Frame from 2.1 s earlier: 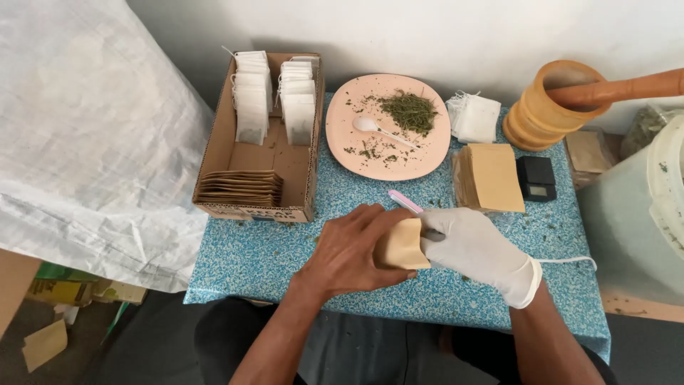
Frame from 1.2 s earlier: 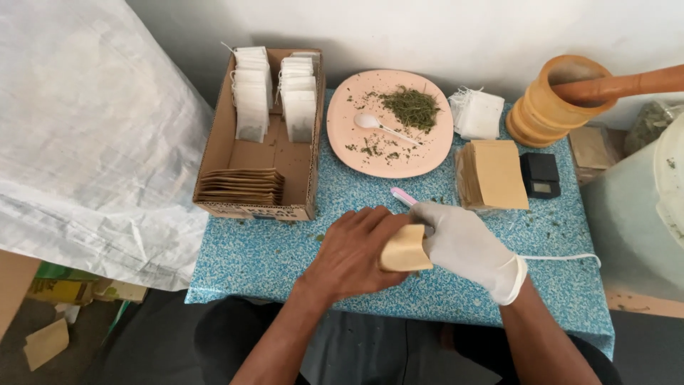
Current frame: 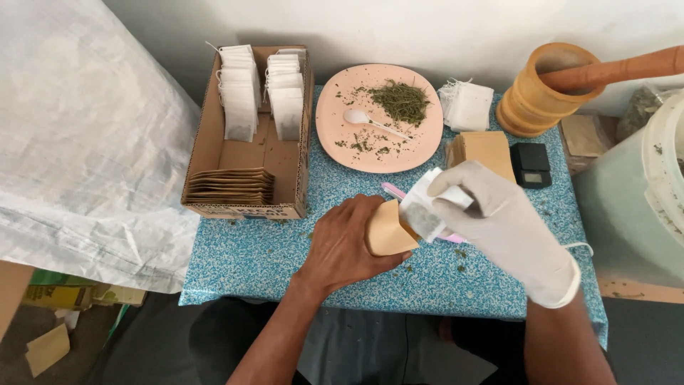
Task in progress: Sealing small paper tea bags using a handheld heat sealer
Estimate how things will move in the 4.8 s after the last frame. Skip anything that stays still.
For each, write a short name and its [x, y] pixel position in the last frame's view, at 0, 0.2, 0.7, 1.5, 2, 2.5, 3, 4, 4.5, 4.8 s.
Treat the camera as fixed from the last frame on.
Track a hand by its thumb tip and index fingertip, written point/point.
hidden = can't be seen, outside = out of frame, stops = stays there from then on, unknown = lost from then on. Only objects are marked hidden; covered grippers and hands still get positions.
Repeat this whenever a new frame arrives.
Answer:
brown paper pouch: [390, 229] [387, 225] [382, 218] [370, 210] [367, 213] [373, 218] [382, 214] [397, 205] [396, 206] [376, 184]
white filled tea bags: [430, 205] [421, 201] [410, 192] [385, 198] hidden hidden hidden hidden hidden hidden
left hand: [405, 257]/[385, 206] [406, 252]/[382, 201] [406, 251]/[371, 192] [388, 221]/[357, 189] [383, 216]/[360, 199] [389, 218]/[366, 209] [395, 228]/[379, 204] [356, 208]/[361, 189] [368, 216]/[370, 193] [351, 198]/[354, 183]
right hand: [436, 208]/[433, 202] [428, 205]/[422, 199] [409, 210]/[406, 194] [390, 205]/[383, 193] [383, 218]/[364, 205] [357, 230]/[359, 221] [376, 230]/[368, 217] [398, 243]/[380, 209] [406, 232]/[390, 211] [407, 204]/[400, 179]

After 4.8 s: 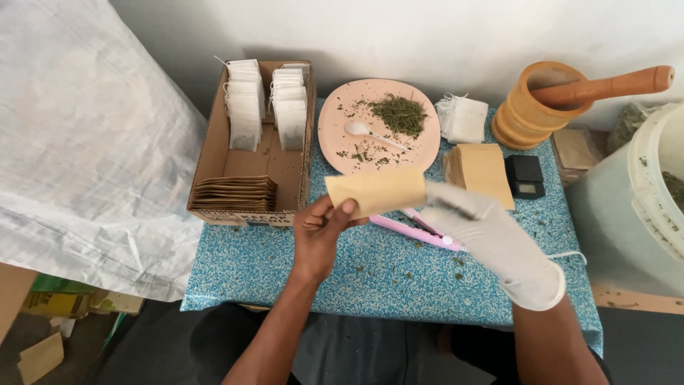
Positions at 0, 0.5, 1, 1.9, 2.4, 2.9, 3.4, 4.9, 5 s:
brown paper pouch: [376, 190] [363, 173] [388, 194] [383, 216] [384, 218] [382, 229] [380, 233] [376, 241] [374, 235]
left hand: [352, 203]/[355, 189] [353, 195]/[357, 179] [380, 220]/[377, 204] [383, 222]/[383, 210] [385, 224]/[385, 213] [369, 223]/[366, 231] [361, 217]/[360, 226] [362, 209]/[364, 209] [361, 204]/[365, 206]
right hand: [406, 209]/[399, 185] [380, 217]/[384, 199] [383, 218]/[383, 208] [380, 220]/[381, 224] [381, 221]/[380, 218] [380, 220]/[378, 213] [385, 222]/[381, 213] [395, 214]/[386, 209] [393, 213]/[382, 207]

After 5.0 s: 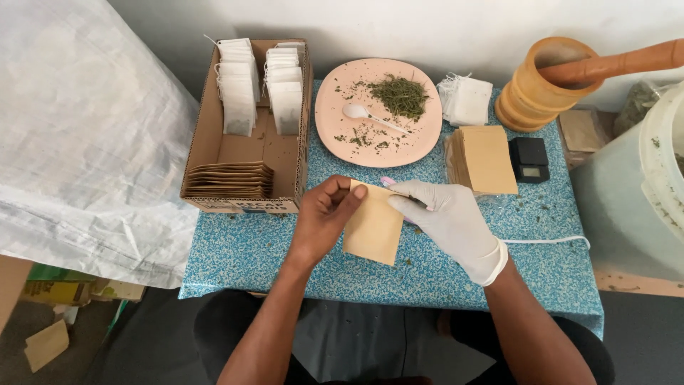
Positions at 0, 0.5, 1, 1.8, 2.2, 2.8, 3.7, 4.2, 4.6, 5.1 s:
brown paper pouch: [374, 224] [368, 198] [364, 195] [381, 210] [384, 216] [387, 217] [382, 227] [372, 228] [374, 217] hidden
pink handheld heat sealer: [391, 184] [391, 184] [410, 208] [428, 198] [413, 196] [413, 194] [397, 210] [391, 206] [390, 205] [379, 212]
left hand: [360, 192]/[364, 193] [367, 192]/[368, 191] [360, 191]/[361, 193] [375, 209]/[378, 205] [381, 213]/[385, 205] [383, 212]/[386, 208] [373, 218]/[377, 193] [371, 211]/[373, 187] [381, 218]/[376, 186] [387, 211]/[366, 196]
right hand: [393, 200]/[382, 195] [427, 183]/[424, 167] [405, 231]/[418, 196] [426, 224]/[428, 186] [417, 219]/[419, 180] [416, 213]/[416, 189] [405, 221]/[401, 195] [399, 217]/[392, 193] [398, 215]/[389, 193] [385, 224]/[381, 211]

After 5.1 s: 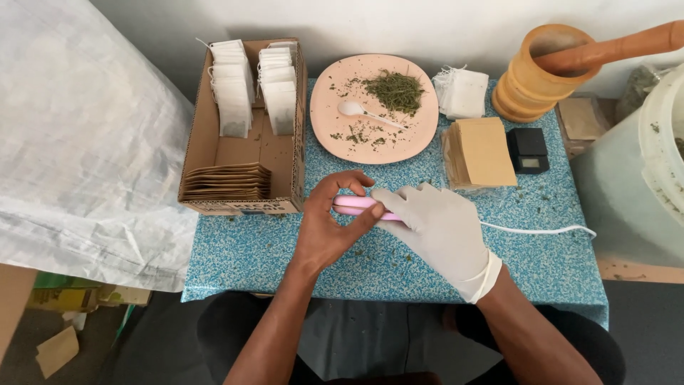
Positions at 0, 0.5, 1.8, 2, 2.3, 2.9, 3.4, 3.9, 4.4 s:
pink handheld heat sealer: [376, 209] [376, 206] [390, 202] [391, 202] [390, 202] [392, 202] [385, 209] [387, 205] [386, 204]
left hand: [384, 207]/[362, 193] [378, 206]/[368, 188] [367, 213]/[372, 205] [369, 210]/[374, 206] [368, 207]/[373, 207] [370, 207]/[375, 205] [371, 214]/[373, 195] [367, 203]/[371, 193] [368, 201]/[371, 191]
right hand: [383, 220]/[379, 208] [385, 217]/[374, 195] [393, 217]/[389, 190] [392, 221]/[387, 189] [391, 222]/[388, 188] [391, 220]/[389, 187] [388, 224]/[384, 197] [401, 218]/[391, 192] [401, 216]/[385, 195]

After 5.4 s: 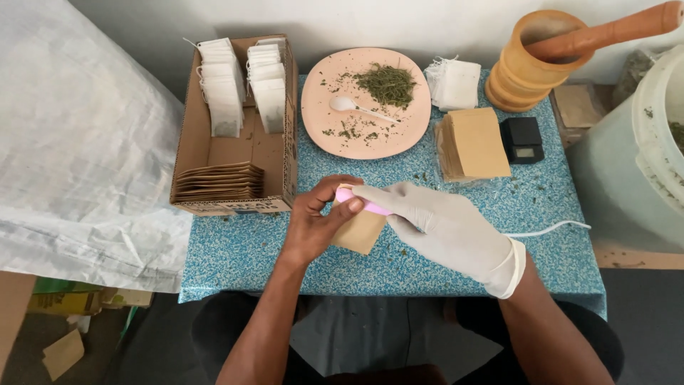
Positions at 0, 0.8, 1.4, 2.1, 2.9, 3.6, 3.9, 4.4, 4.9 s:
brown paper pouch: [360, 227] [366, 218] [358, 215] [358, 216] [362, 218] [363, 213] [362, 209] hidden hidden
left hand: [361, 204]/[362, 190] [361, 200]/[364, 187] [349, 192]/[355, 182] [347, 189]/[354, 180] [358, 201]/[360, 186] [353, 203]/[361, 183] [351, 203]/[356, 180] [383, 212]/[379, 190] [378, 212]/[385, 199]
right hand: [393, 216]/[355, 188] [400, 211]/[366, 170] [399, 211]/[372, 178] [402, 211]/[380, 187] [389, 214]/[353, 191] [392, 222]/[381, 183] [379, 213]/[377, 195] [387, 207]/[385, 192] [387, 207]/[385, 188]

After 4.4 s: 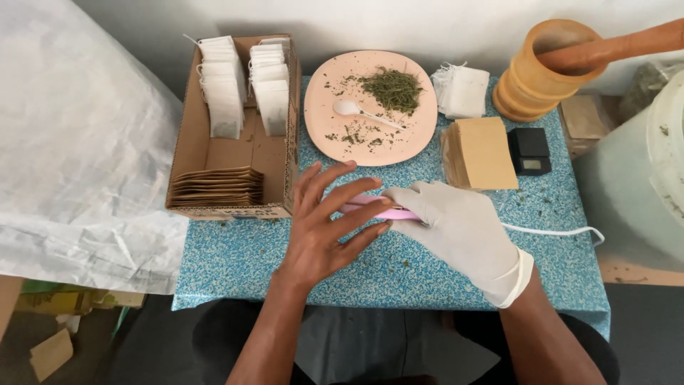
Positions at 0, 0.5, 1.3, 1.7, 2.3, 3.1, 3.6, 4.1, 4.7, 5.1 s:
brown paper pouch: hidden hidden [379, 212] [384, 212] [396, 219] [386, 217] [385, 215] [371, 221] [369, 236] [367, 238]
left hand: [390, 225]/[388, 203] [386, 226]/[393, 212] [364, 223]/[365, 211] [357, 223]/[356, 208] [385, 238]/[385, 221] [368, 229]/[376, 217] [354, 226]/[353, 212] [363, 234]/[362, 190] [365, 229]/[374, 227] [364, 228]/[371, 230]
right hand: [393, 218]/[391, 202] [393, 218]/[391, 199] [388, 223]/[390, 205] [396, 226]/[394, 205] [397, 232]/[393, 213] [393, 229]/[399, 214] [399, 233]/[398, 212] [408, 227]/[399, 211] [402, 232]/[390, 206] [403, 230]/[389, 206]

